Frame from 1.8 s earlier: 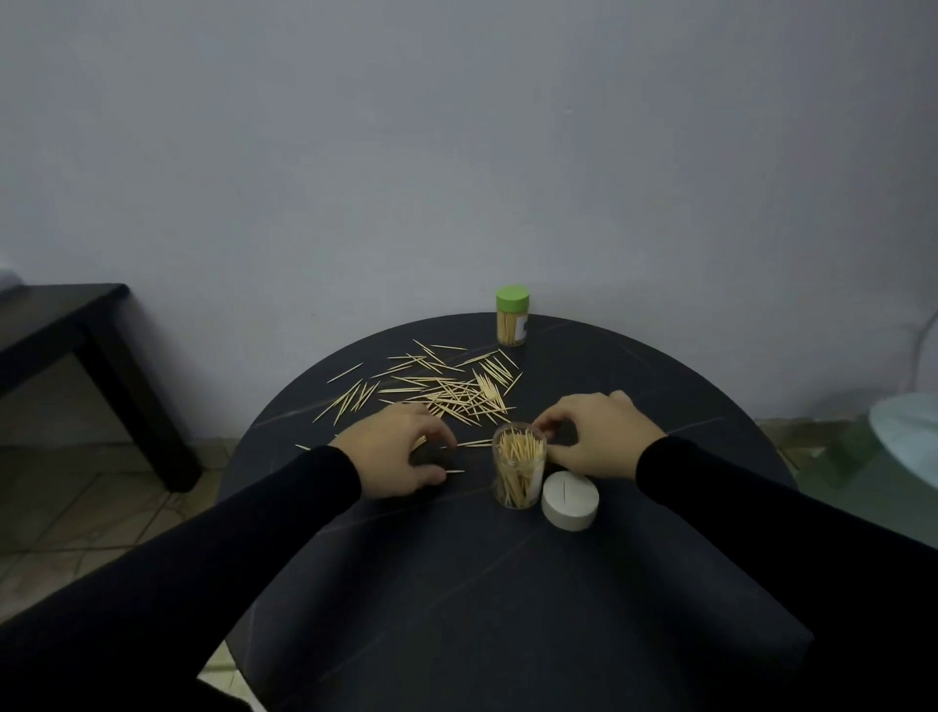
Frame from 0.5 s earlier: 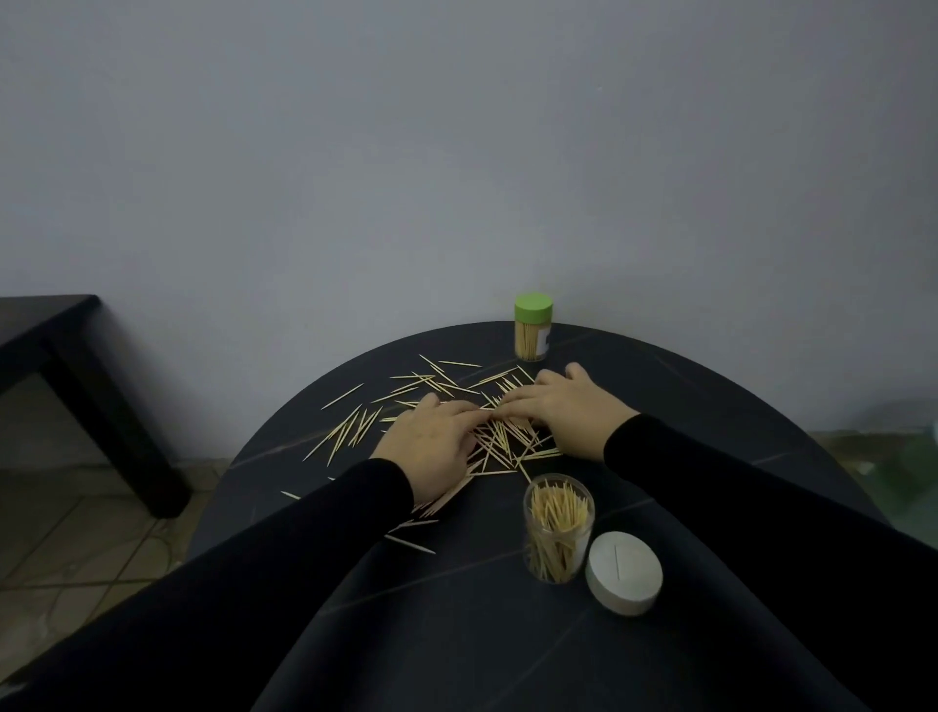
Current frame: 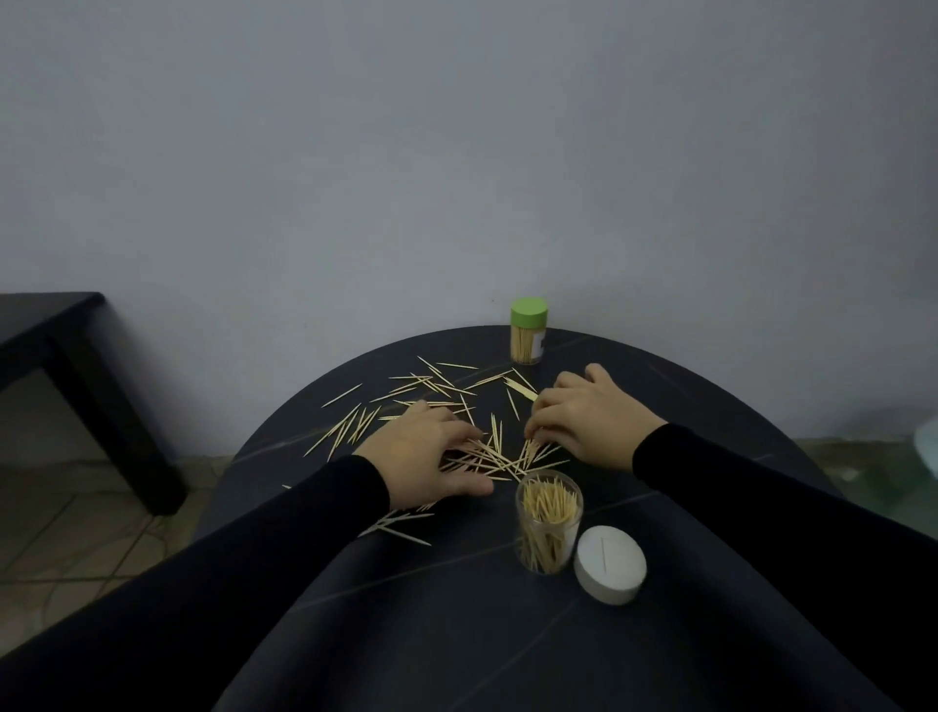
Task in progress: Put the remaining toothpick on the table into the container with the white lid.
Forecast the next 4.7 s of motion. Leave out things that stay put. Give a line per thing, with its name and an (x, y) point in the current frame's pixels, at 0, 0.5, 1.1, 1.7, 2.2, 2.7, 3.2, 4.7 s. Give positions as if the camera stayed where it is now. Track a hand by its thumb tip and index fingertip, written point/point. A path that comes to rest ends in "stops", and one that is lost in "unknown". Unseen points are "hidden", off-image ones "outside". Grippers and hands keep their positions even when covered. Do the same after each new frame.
small bunch of toothpicks: hidden hidden (505, 474) (494, 423) (522, 414) hidden hidden hidden
small bunch of toothpicks: hidden (552, 452) (551, 464) (531, 413) (566, 414) hidden hidden hidden
left hand: (494, 479)/(489, 427) (501, 462)/(513, 423) (515, 462)/(507, 443) (483, 420)/(482, 418) (520, 410)/(531, 420) (535, 478)/(538, 451) (562, 536)/(577, 461) (488, 449)/(475, 444)
right hand: (530, 435)/(514, 422) (548, 458)/(529, 437) (549, 455)/(541, 450) (542, 410)/(536, 411) (558, 420)/(552, 409) (561, 473)/(548, 463) (557, 536)/(536, 474) (543, 453)/(542, 443)

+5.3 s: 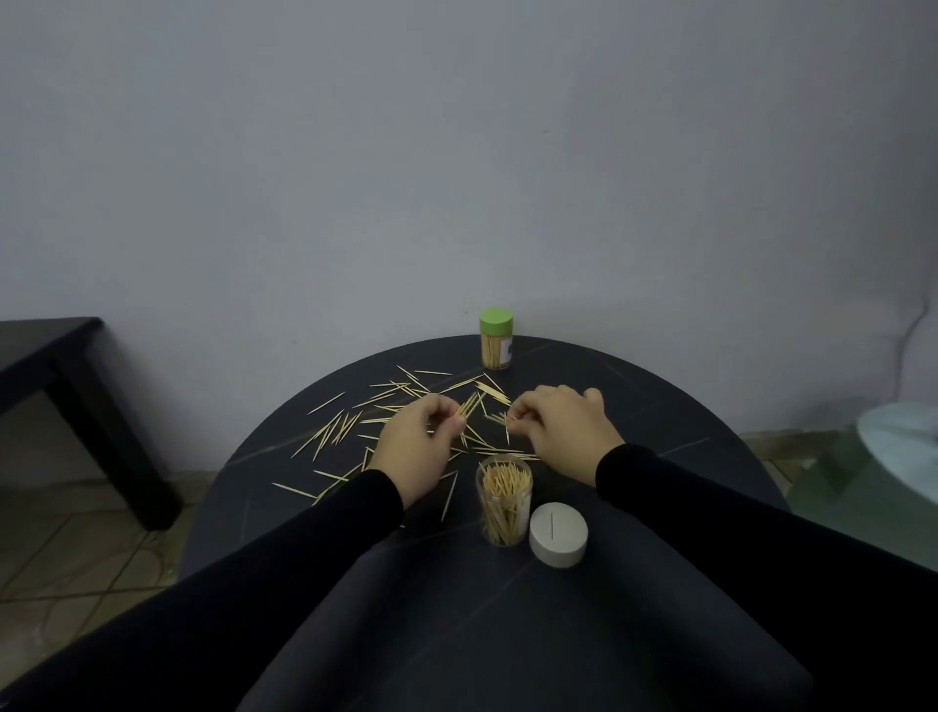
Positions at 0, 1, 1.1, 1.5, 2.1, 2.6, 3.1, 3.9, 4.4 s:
small bunch of toothpicks: (465, 417) (484, 458) hidden hidden hidden hidden hidden hidden hidden
small bunch of toothpicks: (500, 420) (513, 470) hidden hidden hidden hidden hidden hidden hidden
small bunch of toothpicks: hidden hidden hidden hidden (436, 465) (439, 464) (438, 459) (452, 453) (454, 456)
small bunch of toothpicks: hidden hidden hidden hidden (524, 454) (494, 447) (474, 447) (471, 446) (487, 449)
left hand: (462, 412)/(466, 418) (489, 466)/(496, 455) (487, 469)/(493, 446) (514, 497)/(515, 431) (467, 472)/(450, 453) (429, 466)/(430, 458) (428, 456)/(428, 450) (444, 444)/(449, 439) (446, 443)/(448, 443)
right hand: (508, 414)/(503, 414) (507, 464)/(502, 454) (513, 473)/(503, 448) (513, 500)/(499, 450) (534, 458)/(518, 431) (509, 431)/(498, 432) (484, 441)/(482, 439) (474, 435)/(466, 432) (493, 440)/(486, 426)

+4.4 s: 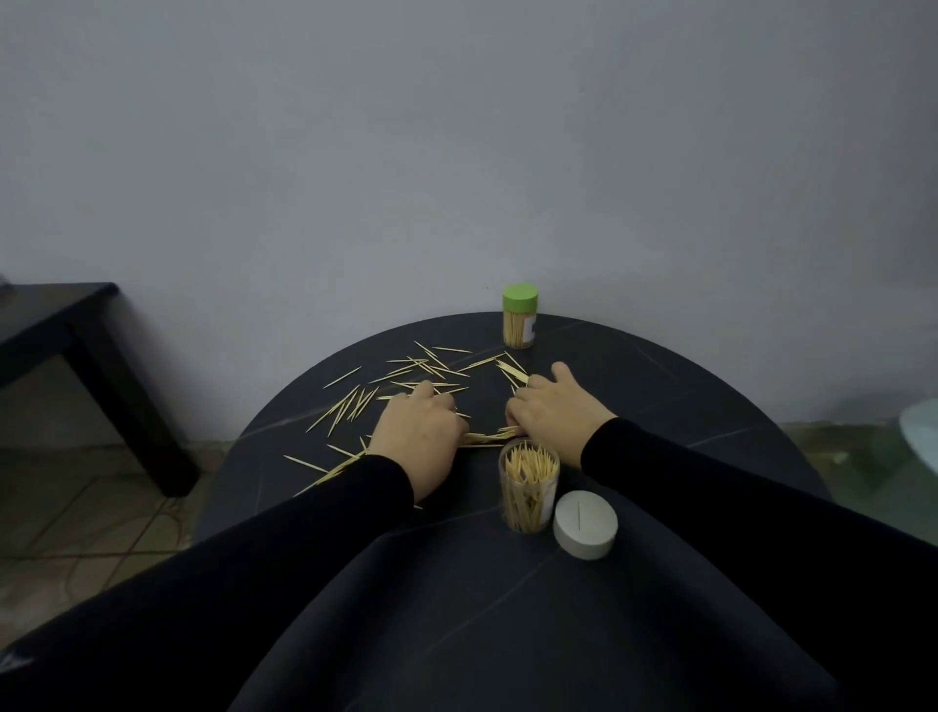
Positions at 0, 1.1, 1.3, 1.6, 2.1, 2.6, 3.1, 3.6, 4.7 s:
small bunch of toothpicks: (475, 437) (506, 373) (513, 398) (515, 425) hidden hidden hidden hidden hidden
small bunch of toothpicks: (509, 432) (537, 373) (535, 407) (529, 433) hidden hidden hidden hidden hidden
small bunch of toothpicks: hidden hidden hidden hidden hidden hidden (456, 443) (473, 435) (489, 388)
small bunch of toothpicks: hidden hidden hidden hidden hidden hidden (507, 436) (503, 428) (533, 376)
left hand: (466, 423)/(468, 424) (506, 380)/(523, 371) (513, 409)/(531, 400) (512, 433)/(527, 423) (530, 461)/(539, 408) (497, 420)/(517, 394) (451, 461)/(458, 415) (465, 429)/(469, 423) (485, 393)/(487, 397)
right hand: (515, 422)/(507, 407) (528, 379)/(509, 377) (528, 419)/(511, 413) (530, 448)/(523, 443) (535, 494)/(518, 431) (547, 471)/(518, 431) (523, 435)/(494, 416) (515, 427)/(500, 411) (547, 386)/(536, 395)

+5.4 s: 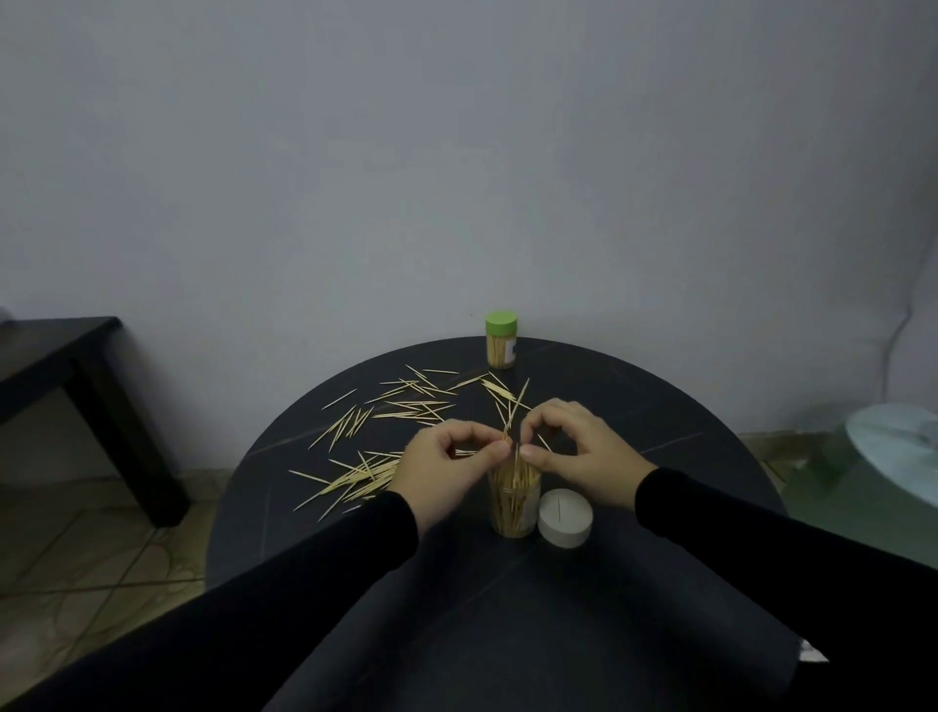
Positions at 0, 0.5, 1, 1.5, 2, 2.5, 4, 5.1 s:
clear open toothpick container: (513, 496) (512, 488) (503, 475) stops
small bunch of toothpicks: (511, 420) (496, 440) (492, 440) hidden hidden hidden hidden hidden
small bunch of toothpicks: hidden hidden hidden hidden hidden (455, 449) (473, 398) (475, 436)
small bunch of toothpicks: hidden hidden hidden hidden (499, 388) (499, 388) (496, 393) (501, 423)
left hand: (506, 444)/(511, 439) (500, 459)/(489, 469) (492, 451)/(474, 454) (516, 421)/(502, 428) (493, 422)/(507, 400) (445, 441)/(446, 433) (468, 383)/(473, 386) (472, 422)/(476, 418)
right hand: (511, 451)/(517, 446) (508, 480)/(501, 439) (495, 465)/(490, 434) (496, 462)/(495, 442) (504, 440)/(493, 431) (525, 437)/(523, 436) (509, 390)/(506, 393) (510, 420)/(513, 413)

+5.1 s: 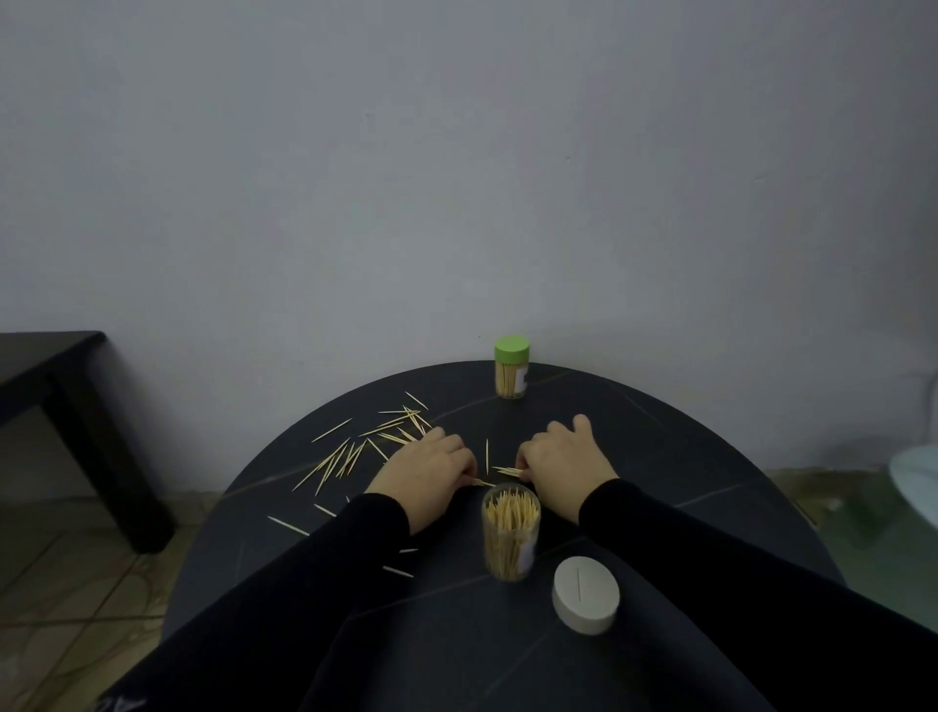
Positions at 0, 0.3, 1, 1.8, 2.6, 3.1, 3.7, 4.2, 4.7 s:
small bunch of toothpicks: (481, 482) (485, 481) (483, 406) (500, 493) hidden hidden hidden hidden hidden
small bunch of toothpicks: (511, 471) (514, 474) (532, 430) (522, 496) hidden hidden hidden hidden hidden
left hand: (478, 466)/(482, 460) (479, 472)/(490, 459) (481, 414)/(490, 411) (506, 504)/(507, 466) (522, 545)/(532, 484) (523, 492)/(522, 488) (485, 519)/(479, 516) (446, 489)/(436, 467) (442, 478)/(440, 479)
right hand: (521, 463)/(524, 454) (524, 467)/(526, 453) (526, 420)/(518, 419) (524, 487)/(514, 475) (517, 543)/(505, 488) (516, 543)/(502, 493) (562, 489)/(564, 468) (532, 476)/(525, 464) (523, 479)/(518, 471)

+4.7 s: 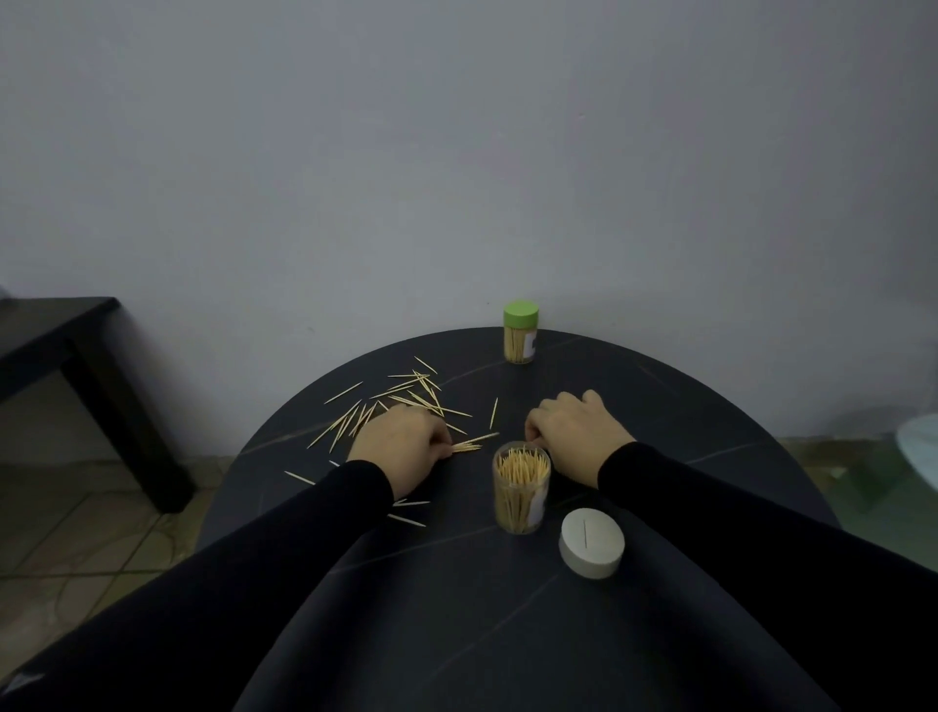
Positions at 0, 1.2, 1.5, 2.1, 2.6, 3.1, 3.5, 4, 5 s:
small bunch of toothpicks: (466, 443) (476, 439) (487, 416) (502, 371) (515, 390) (516, 438) hidden hidden hidden
small bunch of toothpicks: (532, 443) (540, 444) (530, 412) (549, 370) (536, 386) (525, 428) hidden hidden hidden
left hand: (452, 436)/(450, 438) (456, 432)/(457, 433) (465, 418)/(468, 422) (499, 385)/(504, 385) (513, 417)/(525, 411) (518, 449)/(518, 443) (518, 433)/(529, 402) (547, 490)/(545, 428) (495, 400)/(511, 396)
right hand: (531, 438)/(527, 431) (553, 443)/(548, 423) (544, 417)/(532, 410) (544, 368)/(530, 367) (529, 393)/(512, 387) (517, 431)/(512, 427) (528, 440)/(523, 431) (553, 489)/(523, 437) (550, 463)/(526, 433)

